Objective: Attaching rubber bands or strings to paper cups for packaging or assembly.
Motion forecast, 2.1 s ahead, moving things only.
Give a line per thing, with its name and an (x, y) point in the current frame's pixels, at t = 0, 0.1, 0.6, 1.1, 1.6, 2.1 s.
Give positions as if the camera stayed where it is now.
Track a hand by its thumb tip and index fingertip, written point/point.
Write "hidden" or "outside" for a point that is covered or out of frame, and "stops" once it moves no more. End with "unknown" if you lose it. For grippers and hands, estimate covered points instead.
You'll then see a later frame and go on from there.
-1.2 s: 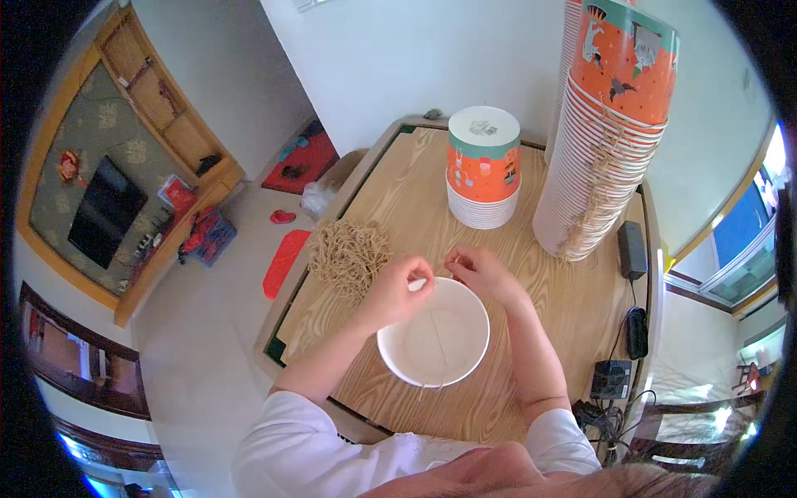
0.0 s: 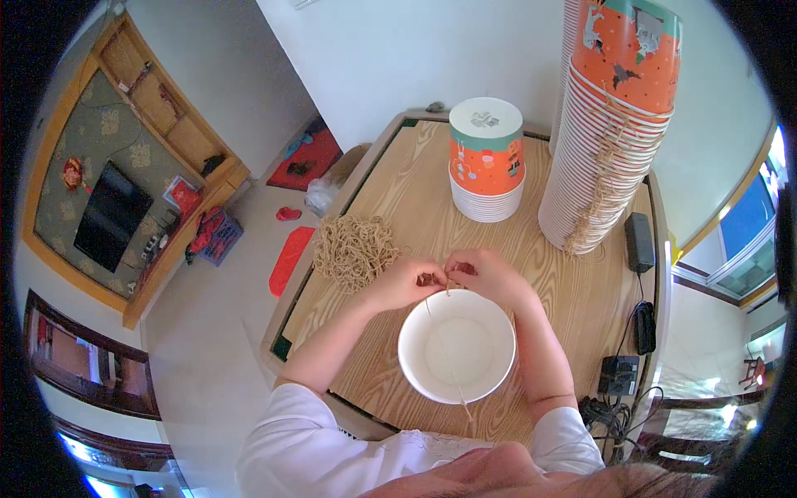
tan twine string: (442, 346) (444, 346) (427, 341) (433, 354) (453, 350) (463, 353)
left hand: (438, 290)/(444, 283) (441, 290)/(442, 285) (434, 276)/(439, 283) (434, 296)/(436, 290) (434, 305)/(429, 293) (437, 350)/(445, 339)

